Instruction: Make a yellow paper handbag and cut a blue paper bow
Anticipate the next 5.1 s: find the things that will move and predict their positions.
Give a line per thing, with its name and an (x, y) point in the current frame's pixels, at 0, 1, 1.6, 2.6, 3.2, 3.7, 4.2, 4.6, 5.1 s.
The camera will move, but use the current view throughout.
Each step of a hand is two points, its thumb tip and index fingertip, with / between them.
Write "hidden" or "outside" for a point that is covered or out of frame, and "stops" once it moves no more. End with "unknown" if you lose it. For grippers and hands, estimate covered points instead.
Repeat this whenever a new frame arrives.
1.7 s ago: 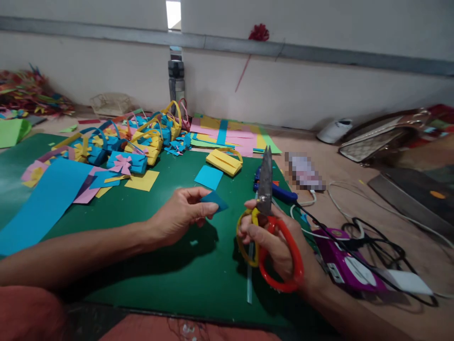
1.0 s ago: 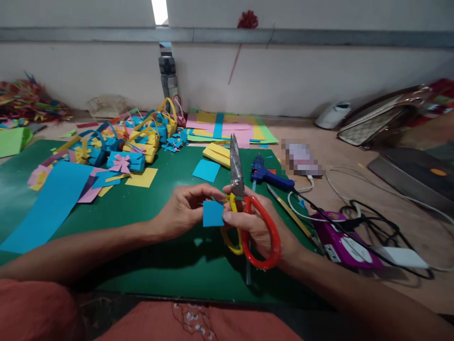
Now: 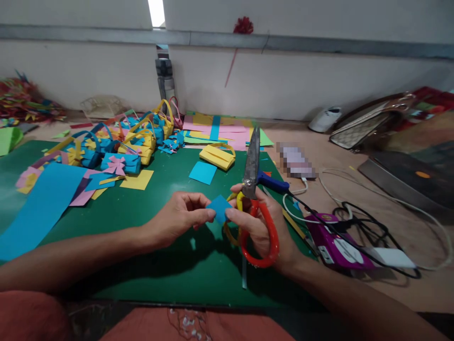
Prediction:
red and yellow handled scissors: (248, 195) (250, 197) (252, 198) (270, 222) (274, 211) (281, 211) stops
small folded blue paper piece: (219, 208) (220, 215) (220, 215) (252, 243) (249, 237) (252, 227) stops
left hand: (218, 212)/(211, 215) (218, 217)/(212, 218) (215, 214)/(214, 220) (251, 231)/(230, 241) (247, 223)/(230, 238) (252, 227)/(233, 238) (255, 225)/(239, 230) (256, 223)/(241, 227) (252, 225)/(242, 226)
right hand: (225, 208)/(232, 192) (225, 210)/(233, 193) (230, 210)/(236, 195) (254, 226)/(253, 216) (252, 224)/(255, 207) (257, 215)/(262, 204) (259, 214)/(263, 201) (255, 216)/(262, 201) (255, 216)/(260, 201)

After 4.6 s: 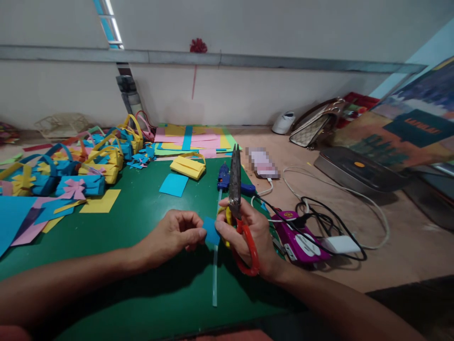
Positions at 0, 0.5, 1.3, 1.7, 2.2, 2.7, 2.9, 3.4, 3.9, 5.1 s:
red and yellow handled scissors: (236, 211) (235, 213) (235, 208) (224, 214) (223, 224) stops
small folded blue paper piece: (211, 232) (212, 233) (193, 195) (186, 184) (186, 188) (189, 191) stops
left hand: (214, 231)/(202, 237) (211, 233)/(205, 235) (191, 197)/(182, 201) (184, 186)/(174, 189) (187, 190)/(175, 193) (190, 190)/(178, 195) stops
right hand: (214, 224)/(220, 207) (213, 224)/(218, 208) (225, 224)/(218, 204) (237, 235)/(212, 220) (227, 243)/(210, 228) (216, 235)/(208, 228) (213, 234)/(207, 228) stops

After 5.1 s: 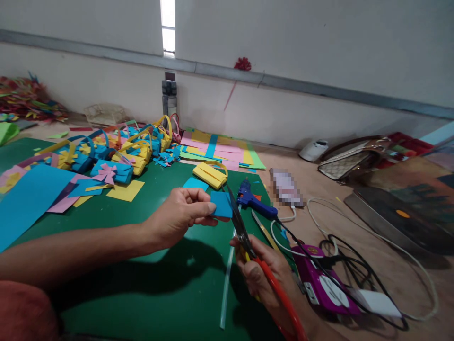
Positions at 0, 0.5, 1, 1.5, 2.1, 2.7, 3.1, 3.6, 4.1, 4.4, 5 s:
red and yellow handled scissors: (247, 245) (248, 247) (247, 248) (246, 249) (243, 250) stops
small folded blue paper piece: (221, 205) (221, 205) (217, 206) (213, 207) (207, 209) (205, 214) (204, 215) (208, 212) (210, 214) stops
left hand: (225, 204)/(208, 206) (221, 206)/(208, 206) (216, 208)/(205, 203) (210, 208)/(202, 203) (203, 208)/(198, 203) (202, 215)/(197, 210) (201, 216)/(197, 213) (214, 202)/(206, 211) (214, 204)/(210, 216) stops
right hand: (240, 254)/(229, 246) (240, 258)/(229, 249) (237, 261)/(230, 251) (236, 261)/(229, 252) (234, 266)/(229, 258) (238, 281)/(227, 261) (237, 278)/(228, 264) (237, 264)/(227, 258) (235, 264)/(228, 256) (236, 264)/(228, 257) (234, 261)/(228, 257)

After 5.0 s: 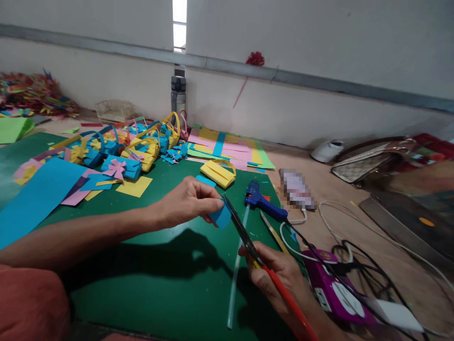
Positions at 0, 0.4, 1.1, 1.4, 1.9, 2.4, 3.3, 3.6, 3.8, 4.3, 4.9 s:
red and yellow handled scissors: (252, 251) (252, 251) (252, 251) (260, 244) (263, 239) (261, 246) (261, 246) (277, 234) (278, 237) (261, 241) (252, 246)
small folded blue paper piece: (221, 215) (221, 215) (222, 214) (223, 209) (224, 196) (230, 203) (228, 207) (241, 239) (244, 250) (235, 254) (230, 219)
left hand: (223, 207)/(221, 215) (223, 207)/(222, 215) (226, 205)/(223, 213) (226, 202)/(221, 211) (228, 200)/(213, 200) (233, 205)/(215, 204) (229, 209)/(222, 212) (221, 248)/(232, 244) (220, 256)/(231, 256) (240, 252)/(230, 251) (234, 219)/(226, 219)
right hand: (245, 263)/(237, 258) (245, 263)/(237, 259) (244, 263)/(238, 260) (253, 254)/(242, 249) (261, 246)/(246, 237) (271, 268)/(241, 245) (258, 262)/(242, 244) (258, 248)/(254, 226) (251, 250)/(253, 222) (245, 253)/(243, 226) (249, 257)/(238, 247)

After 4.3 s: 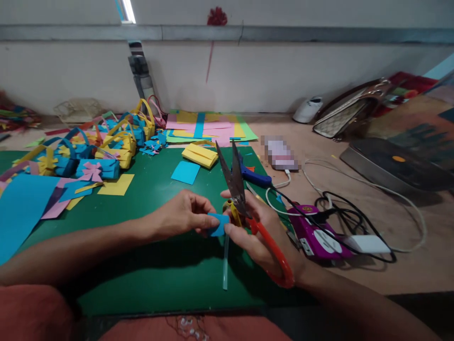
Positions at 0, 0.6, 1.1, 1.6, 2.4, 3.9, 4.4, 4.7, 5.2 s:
red and yellow handled scissors: (240, 207) (232, 213) (233, 215) (232, 216) (230, 216) (234, 218) (242, 208) (241, 195) (232, 183)
small folded blue paper piece: (219, 224) (206, 194) (203, 189) (203, 189) (203, 190) (203, 191) (205, 190) (206, 187) (209, 202)
left hand: (223, 222)/(215, 223) (209, 192)/(203, 194) (206, 187)/(201, 189) (207, 187)/(201, 190) (207, 187)/(203, 190) (207, 189)/(202, 192) (208, 187)/(199, 190) (209, 186)/(203, 192) (196, 206)/(209, 200)
right hand: (227, 222)/(222, 198) (227, 224)/(222, 218) (228, 228)/(225, 230) (223, 228)/(223, 230) (220, 225)/(219, 225) (222, 231)/(221, 226) (227, 216)/(227, 212) (222, 204)/(226, 190) (212, 201)/(214, 180)

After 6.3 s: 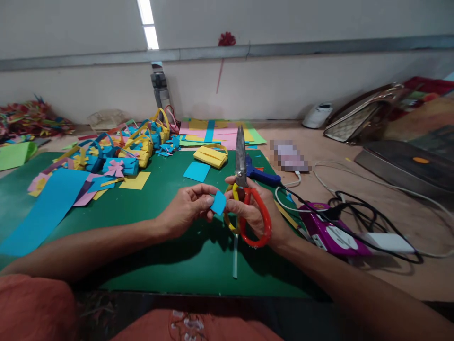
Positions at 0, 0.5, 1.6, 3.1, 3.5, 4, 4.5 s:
left hand: (219, 196)/(218, 194) (221, 199)/(221, 198) (217, 192)/(210, 187) (215, 200)/(211, 194) (212, 186)/(212, 195) (215, 192)/(217, 202) (214, 197)/(213, 205)

